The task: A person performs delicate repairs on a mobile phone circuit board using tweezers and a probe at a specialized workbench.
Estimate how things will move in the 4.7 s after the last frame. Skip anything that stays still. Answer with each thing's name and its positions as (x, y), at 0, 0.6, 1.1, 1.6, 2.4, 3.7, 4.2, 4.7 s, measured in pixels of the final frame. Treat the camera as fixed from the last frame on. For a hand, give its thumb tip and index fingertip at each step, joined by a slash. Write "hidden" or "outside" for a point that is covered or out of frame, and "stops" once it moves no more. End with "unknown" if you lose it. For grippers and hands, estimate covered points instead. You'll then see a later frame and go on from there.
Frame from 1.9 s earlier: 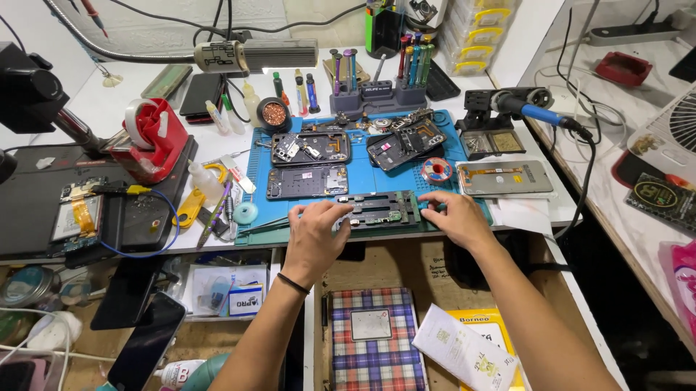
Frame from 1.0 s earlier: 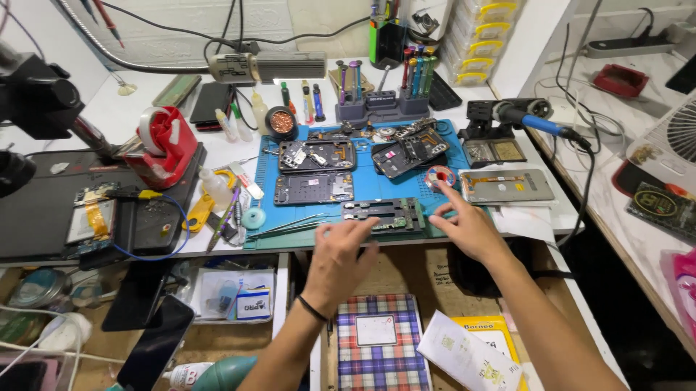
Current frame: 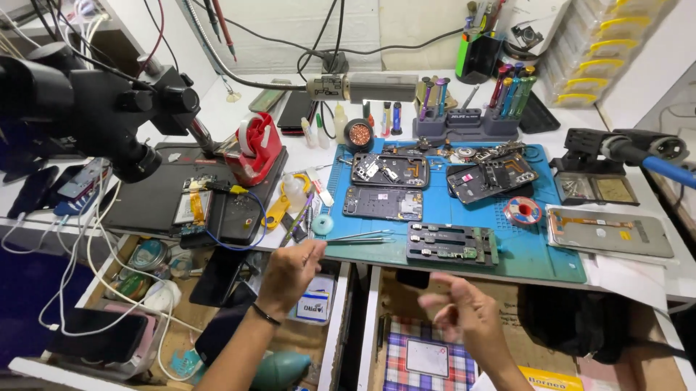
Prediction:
curved metal tweezers: (357, 238) (357, 238) (357, 238) (369, 235) (358, 240) (463, 209) (466, 212) (424, 255)
left hand: (324, 248)/(324, 258) (357, 235)/(358, 222) (346, 232)/(349, 220) (352, 236)/(354, 234) (351, 253)/(350, 239) (448, 222)/(442, 219) (445, 220)/(436, 223) (435, 271)/(433, 272)
right hand: (453, 285)/(431, 279) (409, 327)/(398, 293) (401, 336)/(397, 329) (407, 323)/(417, 350) (403, 325)/(407, 342) (403, 329)/(408, 340) (401, 329)/(405, 339) (444, 288)/(429, 286)

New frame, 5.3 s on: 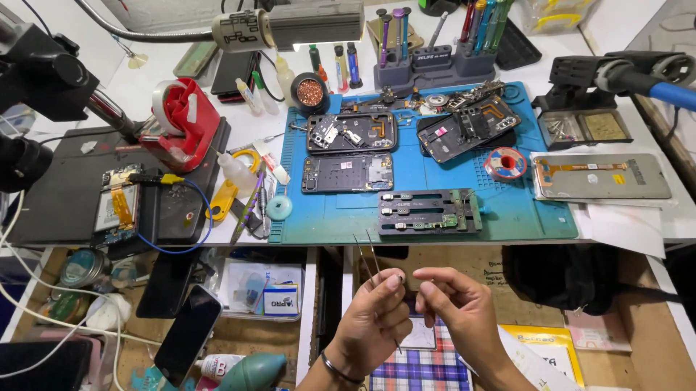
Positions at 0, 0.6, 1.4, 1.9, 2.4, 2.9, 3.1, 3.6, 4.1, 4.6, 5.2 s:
curved metal tweezers: (372, 268) (379, 279) (385, 267) (379, 251) (335, 229) (313, 236) (330, 246) (402, 266) (429, 253) (429, 251) (417, 252)
tiny metal phone component: (401, 278) (411, 296) (430, 272) (434, 273) (434, 275) (427, 279) (422, 283) hidden hidden hidden hidden
left hand: (398, 278)/(399, 279) (402, 288)/(403, 297) (386, 279)/(399, 266) (376, 270)/(375, 231) (321, 235)/(330, 225) (302, 254)/(310, 228) (319, 267)/(323, 243) (390, 281)/(394, 280) (421, 265)/(423, 264) (422, 263)/(426, 264) (406, 259)/(428, 267)
right hand: (424, 286)/(413, 278) (419, 299)/(412, 281) (432, 277)/(431, 281) (434, 278)/(434, 281) (436, 282)/(434, 282) (429, 286)/(427, 289) (426, 289)/(422, 294) (431, 284)/(429, 286) (476, 250)/(471, 252) (470, 249)/(466, 246) (468, 250)/(467, 249)

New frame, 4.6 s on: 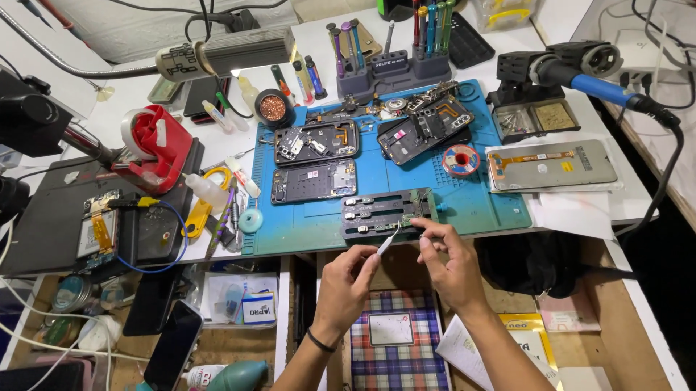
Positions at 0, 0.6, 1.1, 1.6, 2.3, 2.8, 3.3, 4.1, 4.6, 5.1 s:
left hand: (378, 257)/(384, 258) (361, 255)/(386, 260) (380, 267)/(391, 257) (373, 260)/(373, 240) (377, 259)/(378, 260) (375, 261)/(379, 260) (374, 262)/(380, 251) (376, 262)/(380, 257) (376, 261)/(379, 261) (376, 266)/(378, 263)

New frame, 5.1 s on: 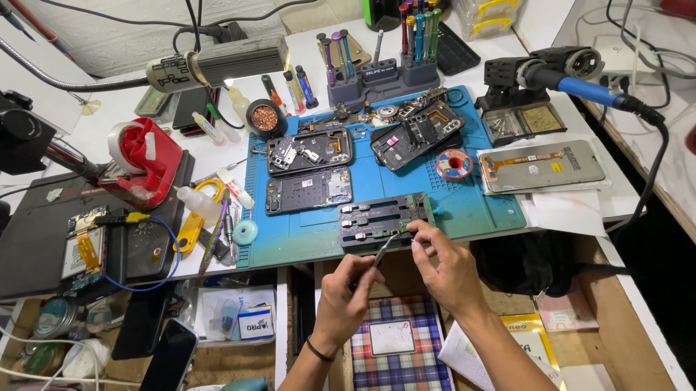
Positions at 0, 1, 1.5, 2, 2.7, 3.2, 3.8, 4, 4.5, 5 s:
curved metal tweezers: (380, 255) (326, 247) (365, 257) (365, 255) (365, 255) (364, 255) (347, 264) (345, 268) (348, 262) (333, 249)
left hand: (376, 271)/(377, 269) (328, 286)/(327, 214) (374, 259)/(383, 243) (371, 254)/(377, 244) (372, 254)/(377, 246) (371, 255)/(376, 247) (352, 265)/(360, 251) (353, 267)/(360, 251) (359, 264)/(368, 255) (354, 285)/(345, 245)
right hand: (413, 247)/(411, 231) (414, 247)/(416, 241) (414, 248)/(414, 238) (414, 249)/(413, 235) (415, 249)/(413, 236) (416, 249)/(413, 235) (422, 248)/(421, 241) (427, 246)/(427, 245) (436, 243)/(436, 239) (437, 237)/(441, 239)

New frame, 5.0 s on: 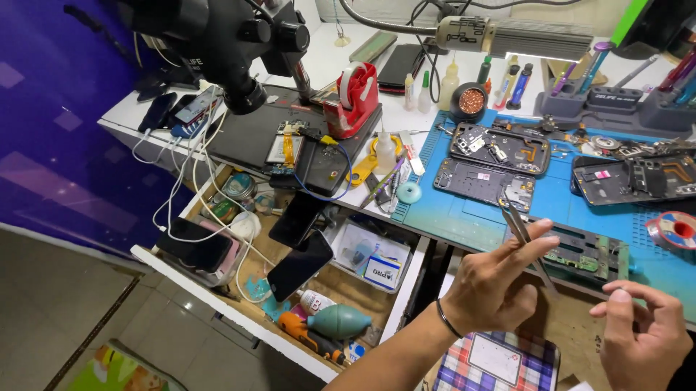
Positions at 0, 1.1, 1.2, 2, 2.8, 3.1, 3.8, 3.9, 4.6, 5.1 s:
curved metal tweezers: (525, 241) (507, 235) (508, 234) (542, 257) (536, 274) (540, 273) (541, 272) (540, 273) (542, 272) (547, 272)
left hand: (525, 283)/(551, 242) (508, 250)/(521, 234) (509, 251)/(523, 235) (532, 266)/(544, 244) (531, 284)/(538, 275) (526, 278)/(530, 272) (522, 279)/(527, 274) (521, 279)/(526, 274) (525, 274)/(521, 275) (529, 271)/(529, 273)
right hand: (621, 288)/(621, 293) (589, 299)/(584, 299) (588, 299)/(582, 299) (638, 292)/(632, 295) (617, 290)/(611, 292) (611, 290)/(605, 290) (604, 289)/(600, 294) (601, 289)/(596, 291) (574, 289)/(574, 289) (576, 290)/(576, 290)

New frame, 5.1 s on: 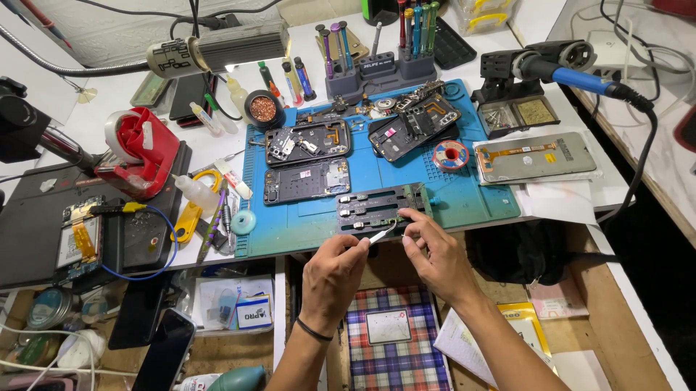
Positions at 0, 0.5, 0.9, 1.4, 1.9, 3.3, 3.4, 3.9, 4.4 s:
curved metal tweezers: (376, 238) (375, 239) (375, 241) (377, 242) (376, 239) (352, 234) (310, 233) (280, 227) (271, 248)
left hand: (363, 245)/(364, 246) (361, 244)/(363, 247) (363, 246)/(361, 251) (365, 246)/(360, 255) (364, 245)/(361, 250) (347, 248)/(346, 240) (315, 237)/(312, 227) (283, 231)/(278, 212) (401, 247)/(401, 245)
right hand: (404, 240)/(406, 240) (403, 240)/(405, 239) (404, 240)/(407, 240) (403, 240)/(405, 239) (404, 240)/(406, 238) (406, 238)/(402, 226) (408, 237)/(408, 236) (418, 229)/(416, 231) (400, 247)/(396, 247)

